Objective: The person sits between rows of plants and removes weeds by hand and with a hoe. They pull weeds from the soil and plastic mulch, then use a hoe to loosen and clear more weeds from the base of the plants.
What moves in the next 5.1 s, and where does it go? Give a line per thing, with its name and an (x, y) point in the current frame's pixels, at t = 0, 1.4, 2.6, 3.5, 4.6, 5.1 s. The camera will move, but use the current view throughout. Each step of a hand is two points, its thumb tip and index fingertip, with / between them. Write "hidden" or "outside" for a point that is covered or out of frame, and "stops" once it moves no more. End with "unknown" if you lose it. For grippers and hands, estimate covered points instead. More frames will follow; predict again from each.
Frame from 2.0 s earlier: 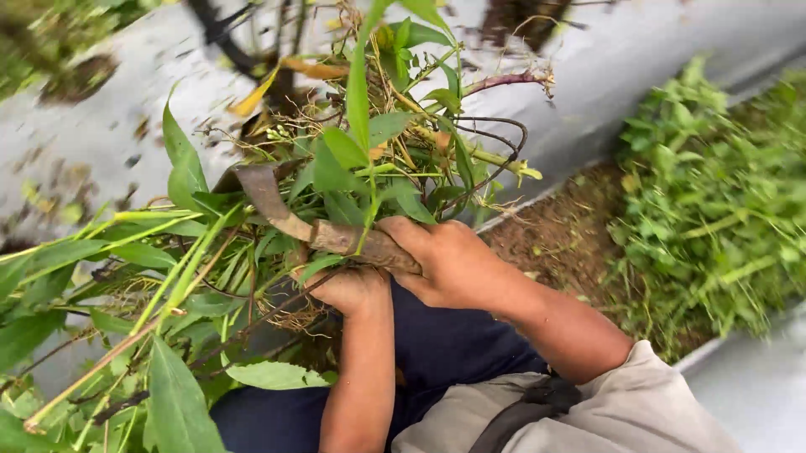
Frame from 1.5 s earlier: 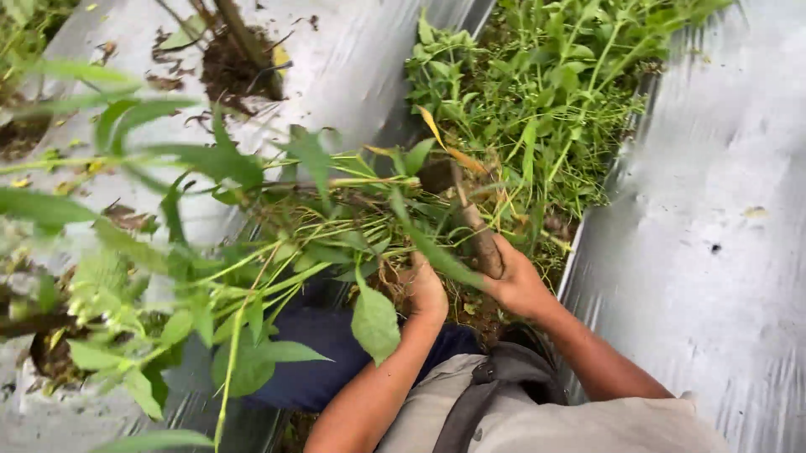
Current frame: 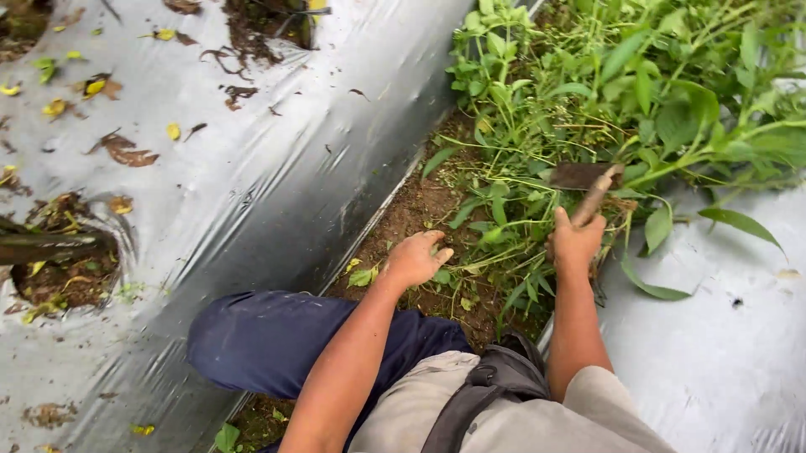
small hoe with wooden handle: (600, 189) (313, 219) outside outside outside outside
large bundle of green weeds: (655, 132) (502, 227) hidden hidden hidden hidden
left hand: (450, 252)/(442, 237) (144, 304)/(145, 303) outside outside outside outside
right hand: (559, 210)/(580, 217) (347, 264)/(346, 234) outside outside outside outside

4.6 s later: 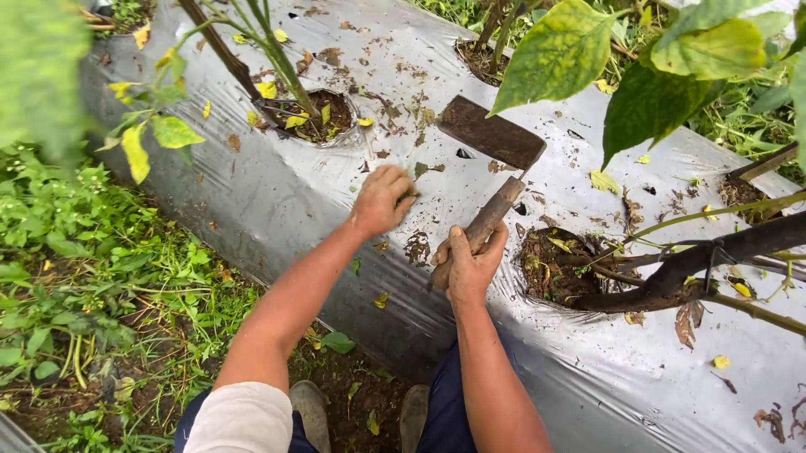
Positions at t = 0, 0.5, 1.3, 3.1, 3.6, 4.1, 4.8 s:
small hoe with wooden handle: (510, 189) (481, 197) hidden (294, 363) stops
left hand: (416, 198)/(412, 190) (268, 380)/(254, 359) (309, 387)/(294, 364) outside unknown
right hand: (456, 227)/(481, 216) (436, 264)/(459, 239) (291, 388)/(301, 357) unknown

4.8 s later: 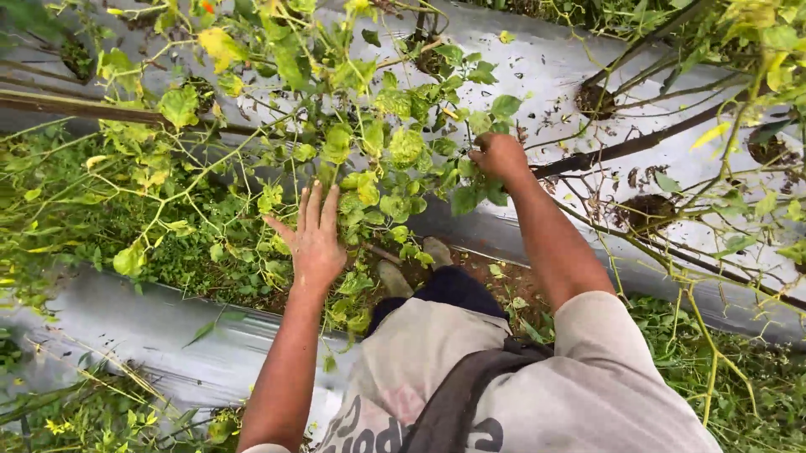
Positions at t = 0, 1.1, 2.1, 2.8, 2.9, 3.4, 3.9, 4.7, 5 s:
left hand: (326, 239)/(337, 186) (337, 242)/(329, 199) (346, 248)/(336, 207) (340, 246)/(336, 207) (340, 245)/(336, 207) (346, 241)/(336, 207) stops
right hand: (472, 157)/(476, 147) (435, 117)/(441, 109) (425, 117)/(426, 123) (458, 64)/(461, 54) (457, 72)/(459, 65) (472, 91)/(468, 98) (439, 94)/(434, 102) (428, 199)/(431, 187) (433, 201)/(429, 189)

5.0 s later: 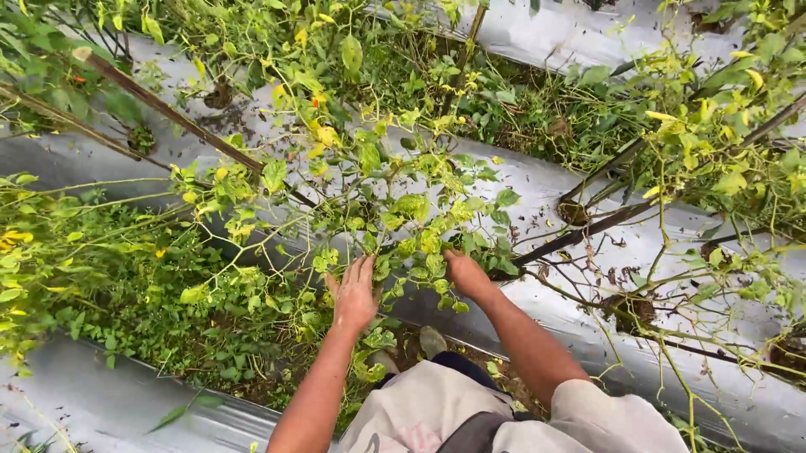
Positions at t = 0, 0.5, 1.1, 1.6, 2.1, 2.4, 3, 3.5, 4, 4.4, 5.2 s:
handful of small chili peppers: hidden hidden (478, 287) hidden hidden hidden (490, 249) (474, 252) (393, 292) (378, 202) (342, 251)
left hand: (381, 291)/(373, 258) (379, 300)/(373, 265) (384, 304)/(381, 270) (384, 311)/(388, 282) (380, 313)/(387, 284) (378, 320)/(386, 286) (386, 347)/(386, 297) (378, 338)/(386, 295) (374, 329)/(391, 294) (377, 330)/(391, 294) (377, 325)/(384, 291)
right hand: (447, 271)/(444, 261) (448, 275)/(453, 277) (474, 267)/(469, 260) (435, 238)/(442, 243) (435, 264)/(435, 271) (486, 231)/(477, 231) (485, 218)/(480, 225) (468, 240)/(465, 230) (391, 267)/(379, 251) (391, 176)/(372, 182) (342, 237)/(333, 215)

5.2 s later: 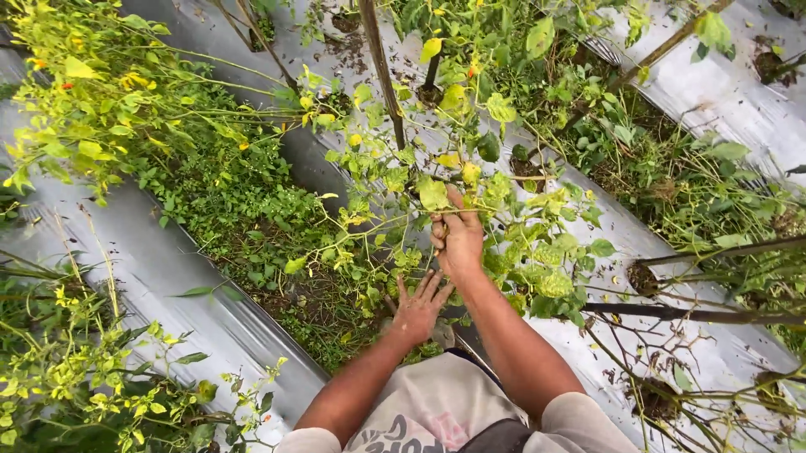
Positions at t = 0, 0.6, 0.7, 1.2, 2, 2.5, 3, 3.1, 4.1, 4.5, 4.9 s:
handful of small chili peppers: (442, 229) (407, 284) (398, 273) (417, 154) (422, 135) (423, 178) (440, 210) (440, 219) (428, 256) (424, 271) (432, 273)
left hand: (434, 309)/(454, 281) (428, 299)/(431, 269) (431, 297)/(441, 267) (436, 315)/(454, 285) (434, 308)/(454, 284) (437, 310)/(457, 282) (444, 307)/(453, 277) (452, 314)/(446, 274) (455, 342)/(448, 312) stops
right hand: (448, 216)/(449, 191) (405, 253)/(396, 234) (395, 247)/(385, 226) (430, 115)/(412, 135) (442, 104)/(435, 108) (442, 148)/(427, 147) (442, 190)/(436, 172) (444, 203)/(434, 189) (411, 249)/(414, 252) (423, 258)/(414, 242) (435, 255)/(426, 241)

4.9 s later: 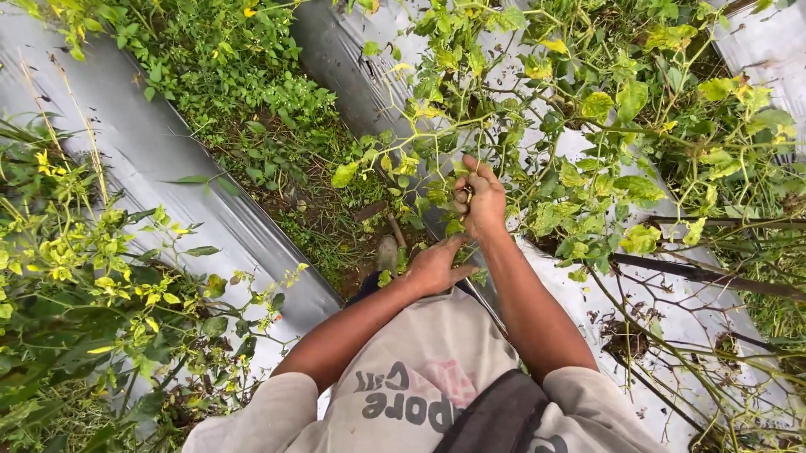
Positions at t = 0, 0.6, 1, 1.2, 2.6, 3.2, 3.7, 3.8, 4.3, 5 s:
handful of small chili peppers: (467, 195) (439, 222) (423, 174) (368, 120) (522, 310) (522, 323) (568, 323) (551, 320) hidden hidden
left hand: (472, 268)/(470, 239) (473, 272)/(456, 268) (471, 276)/(460, 243) (464, 273)/(455, 263) (485, 278)/(483, 238) (525, 307)/(528, 266) (528, 298)/(527, 274) (525, 299)/(523, 286) (528, 292)/(529, 283) (567, 315)/(547, 306)
right hand: (474, 177)/(466, 159) (441, 200)/(432, 192) (423, 139)/(407, 147) (391, 89)/(367, 107) (532, 286)/(529, 284) (529, 298)/(524, 302) (612, 314)/(585, 322) (581, 303)/(567, 310) (553, 323)/(544, 319) (560, 338)/(555, 330)

